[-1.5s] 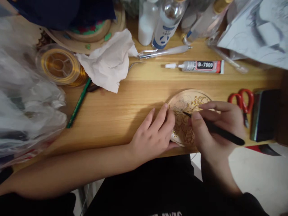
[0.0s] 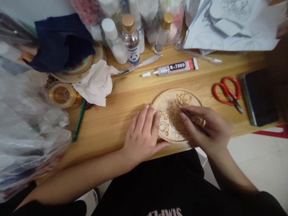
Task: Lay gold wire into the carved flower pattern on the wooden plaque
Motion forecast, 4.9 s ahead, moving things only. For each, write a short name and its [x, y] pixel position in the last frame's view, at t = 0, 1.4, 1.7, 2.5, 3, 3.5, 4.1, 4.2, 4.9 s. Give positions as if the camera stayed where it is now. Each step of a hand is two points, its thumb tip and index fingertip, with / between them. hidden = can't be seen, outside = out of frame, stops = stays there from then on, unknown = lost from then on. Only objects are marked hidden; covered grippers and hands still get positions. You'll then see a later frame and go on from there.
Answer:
black tweezers: [194, 121] [181, 120] [181, 121] [179, 118] [175, 116] [171, 112] [178, 115] stops
right hand: [182, 119]/[184, 107] [171, 120]/[169, 117] [171, 120]/[169, 117] [171, 119]/[169, 116] [175, 118]/[168, 116] [175, 120]/[172, 127] [173, 117]/[167, 116] stops

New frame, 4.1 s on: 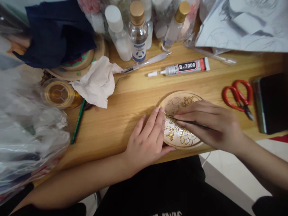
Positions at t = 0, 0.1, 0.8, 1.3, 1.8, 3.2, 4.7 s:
black tweezers: [187, 122] [188, 121] [187, 121] [184, 120] [183, 118] [173, 102] [173, 104]
right hand: [180, 123]/[175, 122] [180, 123]/[175, 122] [179, 122]/[175, 120] [182, 123]/[175, 121] [186, 123]/[176, 122] [168, 110]/[160, 106] [169, 110]/[164, 111]

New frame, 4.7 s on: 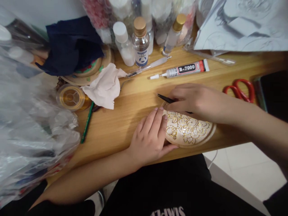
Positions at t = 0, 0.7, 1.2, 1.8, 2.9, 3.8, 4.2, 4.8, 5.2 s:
black tweezers: [175, 104] [174, 105] [178, 105] [180, 108] [218, 109] [194, 114] [190, 114] [194, 118] [191, 123]
left hand: [183, 147]/[166, 117] [184, 148]/[166, 117] [184, 148]/[166, 117] [183, 148]/[166, 117] [182, 145]/[166, 118] [181, 145]/[169, 122] stops
right hand: [171, 109]/[167, 111] [170, 111]/[167, 110] [172, 110]/[170, 109] [172, 110]/[171, 111] [196, 113]/[200, 103] [184, 116]/[179, 112] [180, 117]/[176, 114] [181, 119]/[174, 114] [179, 124]/[174, 117]

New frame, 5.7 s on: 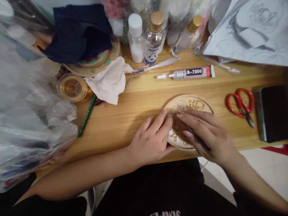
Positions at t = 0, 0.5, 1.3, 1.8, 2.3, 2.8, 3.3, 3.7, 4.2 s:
black tweezers: [194, 133] [193, 134] [193, 133] [209, 125] [197, 125] [195, 125] [204, 122] [199, 108] [193, 101]
right hand: [183, 130]/[179, 117] [182, 131]/[176, 117] [183, 133]/[175, 118] [191, 125]/[188, 114] [183, 124]/[182, 119] [183, 123]/[182, 119] [187, 124]/[184, 119] [189, 117]/[180, 115] [187, 110]/[177, 111]

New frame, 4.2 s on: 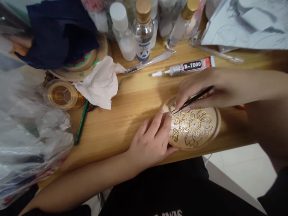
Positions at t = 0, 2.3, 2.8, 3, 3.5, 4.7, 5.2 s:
black tweezers: [193, 100] hidden [192, 103] [196, 105] [196, 105] [199, 110] [198, 109]

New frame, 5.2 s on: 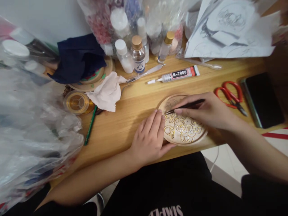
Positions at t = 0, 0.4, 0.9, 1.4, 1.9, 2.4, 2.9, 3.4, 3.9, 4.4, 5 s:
black tweezers: [185, 106] [185, 106] [186, 116] [180, 120] [179, 120] [193, 119] [187, 119] [198, 111] [178, 121] [178, 121] [181, 129]
round wooden plaque with flower pattern: [183, 120] [182, 119] [182, 119] [183, 119] [183, 119] [181, 120] [181, 120] [181, 119] [183, 121] [182, 125] [171, 139]
left hand: [179, 144]/[164, 118] [179, 144]/[164, 117] [179, 144]/[164, 118] [178, 143]/[164, 118] [178, 143]/[163, 118] [177, 144]/[164, 118] [178, 144]/[165, 118] [178, 144]/[164, 118] [177, 146]/[164, 118] [165, 141]/[156, 123] [154, 139]/[156, 125]
right hand: [174, 113]/[172, 109] [173, 112]/[172, 109] [179, 118]/[169, 110] [174, 121]/[165, 112] [175, 121]/[166, 113] [186, 120]/[178, 112] [182, 121]/[176, 116] [189, 114]/[183, 108] [178, 127]/[168, 122] [177, 127]/[168, 124] [172, 134]/[170, 121]

